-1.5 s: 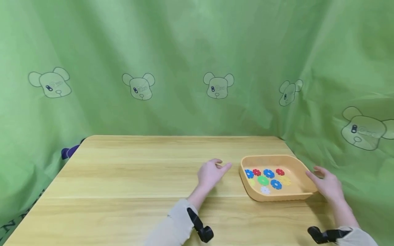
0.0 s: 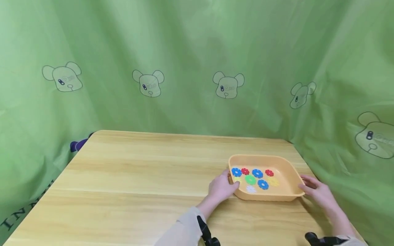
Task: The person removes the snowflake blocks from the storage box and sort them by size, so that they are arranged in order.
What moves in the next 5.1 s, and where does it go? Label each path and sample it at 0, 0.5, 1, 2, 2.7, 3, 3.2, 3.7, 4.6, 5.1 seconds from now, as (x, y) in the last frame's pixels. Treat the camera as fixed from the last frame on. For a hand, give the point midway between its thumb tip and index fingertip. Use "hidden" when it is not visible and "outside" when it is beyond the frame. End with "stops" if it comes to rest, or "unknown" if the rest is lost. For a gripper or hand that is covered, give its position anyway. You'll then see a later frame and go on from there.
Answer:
orange plastic storage box: (265, 178) (246, 175) (226, 176) (183, 178) (169, 176) stops
large blue snowflake block: (257, 174) (240, 171) (222, 172) (185, 173) (174, 171) stops
large yellow snowflake block: (273, 182) (256, 180) (237, 180) (198, 182) (186, 179) stops
large green snowflake block: (251, 180) (233, 178) (214, 178) (175, 180) (163, 177) stops
large blue snowflake block: (236, 172) (219, 170) (202, 169) (164, 172) (152, 170) stops
left hand: (244, 174) (224, 171) (203, 170) (160, 173) (147, 170) (147, 169) (147, 169) stops
right hand: (304, 178) (287, 176) (267, 177) (225, 178) (212, 175) (211, 173) (214, 168) (200, 155) (183, 164) (184, 168)

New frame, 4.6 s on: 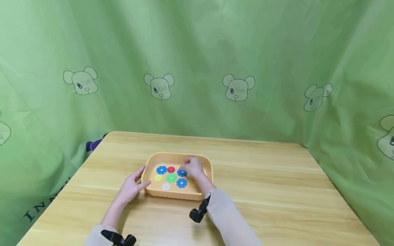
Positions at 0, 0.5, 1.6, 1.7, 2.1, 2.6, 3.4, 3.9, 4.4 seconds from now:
large blue snowflake block: (182, 172) (182, 172) (181, 171) (181, 171) (186, 164) (212, 157) (222, 177) stops
right hand: (192, 166) (192, 170) (193, 168) (193, 168) (198, 161) (224, 155) (234, 174) (234, 174) (227, 158)

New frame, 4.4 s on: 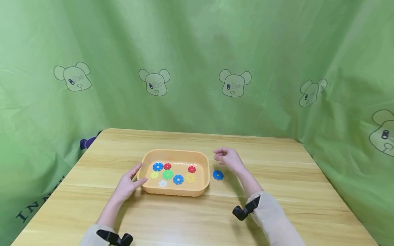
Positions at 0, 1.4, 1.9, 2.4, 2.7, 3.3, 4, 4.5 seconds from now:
large yellow snowflake block: (191, 178) (191, 178) (189, 180) (186, 179) (187, 178) (189, 162) (216, 160) (229, 172)
right hand: (224, 154) (197, 172) (197, 178) (198, 177) (198, 173) (201, 159) (228, 157) (240, 166)

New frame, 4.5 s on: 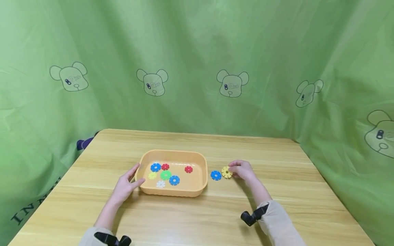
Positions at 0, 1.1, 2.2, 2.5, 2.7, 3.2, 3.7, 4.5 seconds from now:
right hand: (238, 166) (238, 171) (200, 154) (183, 158) (176, 162) (174, 169) (176, 174) (180, 173)

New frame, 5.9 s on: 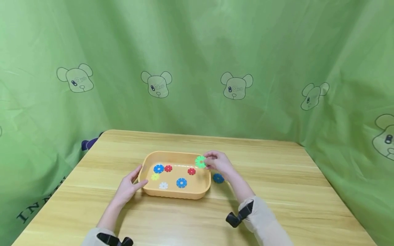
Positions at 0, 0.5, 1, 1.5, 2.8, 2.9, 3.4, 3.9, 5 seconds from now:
large green snowflake block: (201, 162) (229, 170) (242, 176) (241, 179) stops
right hand: (213, 158) (241, 166) (253, 173) (253, 176) (243, 159) (239, 156) (215, 148) (188, 148) (169, 165)

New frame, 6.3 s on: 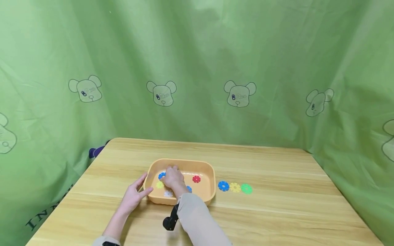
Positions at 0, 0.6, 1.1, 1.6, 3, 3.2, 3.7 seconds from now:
large blue snowflake block: (163, 176) (164, 176) (166, 176) (177, 172) (248, 178) (254, 182) (259, 188)
right hand: (175, 174) (176, 175) (179, 172) (188, 168) (260, 175) (266, 179) (271, 185)

